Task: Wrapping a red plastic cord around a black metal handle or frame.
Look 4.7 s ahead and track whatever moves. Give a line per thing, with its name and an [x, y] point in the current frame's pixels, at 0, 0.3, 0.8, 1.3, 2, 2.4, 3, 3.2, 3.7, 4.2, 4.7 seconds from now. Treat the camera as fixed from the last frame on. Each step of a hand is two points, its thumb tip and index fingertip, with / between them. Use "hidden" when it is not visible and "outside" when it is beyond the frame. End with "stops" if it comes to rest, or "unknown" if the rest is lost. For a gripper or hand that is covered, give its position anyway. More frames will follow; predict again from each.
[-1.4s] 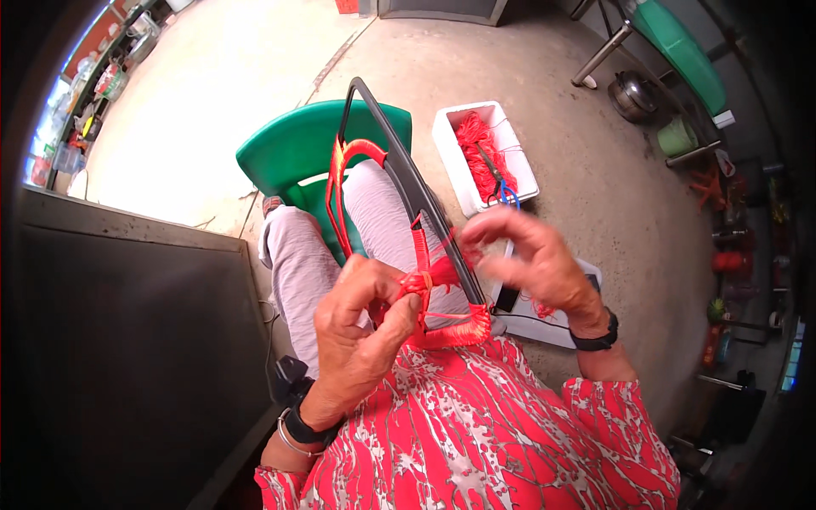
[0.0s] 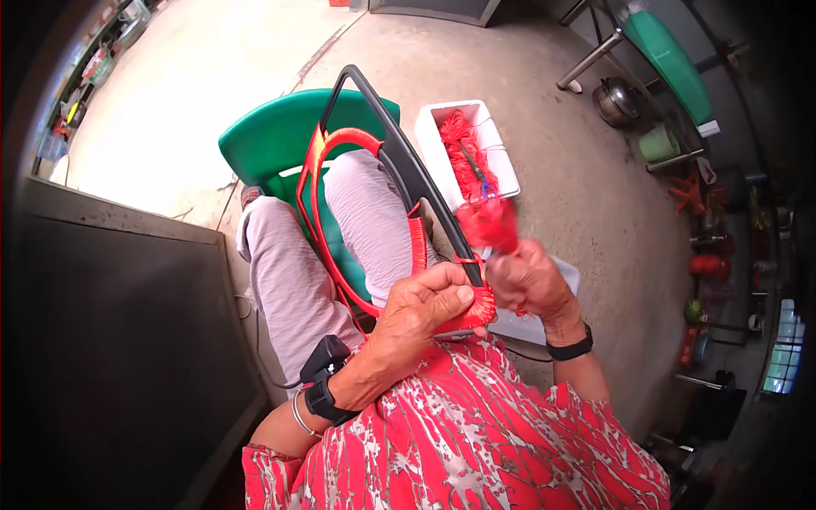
black metal frame partly wrapped in red cord: [408, 185] [404, 187] [402, 189] [413, 199] [414, 201] [391, 213] [377, 209] [383, 211] [403, 210] [392, 206] [392, 206]
bundle of red plastic cord: [492, 232] [543, 251] [566, 257] [574, 266] [549, 200] [416, 196] [412, 217] [417, 217] [504, 201] [424, 266] [414, 254]
left hand: [469, 288]/[479, 291] [456, 285]/[467, 276] [453, 296]/[471, 304] [469, 311]/[498, 328] [470, 295]/[488, 307] [453, 297]/[468, 309] [446, 316]/[456, 337] [449, 318]/[458, 339] [438, 314]/[445, 300] [383, 293]/[383, 263] [407, 285]/[400, 267]
right hand: [504, 254]/[488, 257] [529, 287]/[517, 281] [563, 282]/[564, 306] [581, 266]/[571, 300] [531, 210]/[517, 218] [409, 229]/[423, 238] [402, 224]/[381, 242] [406, 219]/[382, 237] [496, 220]/[487, 213] [447, 278]/[435, 253] [450, 248]/[451, 229]

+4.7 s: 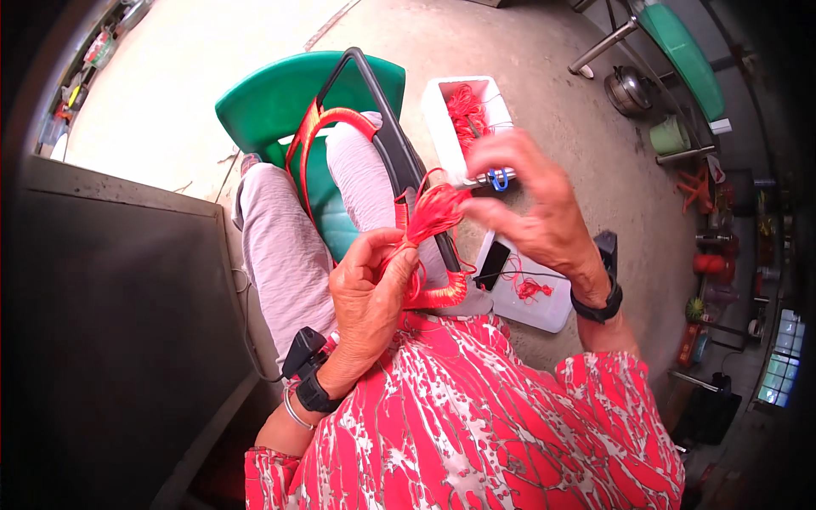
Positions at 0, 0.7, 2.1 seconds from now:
bundle of red plastic cord: [423, 223] [440, 231] [585, 349]
left hand: [415, 256]/[407, 236] [436, 260]/[440, 258] [465, 292]/[457, 278]
right hand: [464, 214]/[467, 194] [469, 254]/[459, 233] [577, 327]/[545, 316]

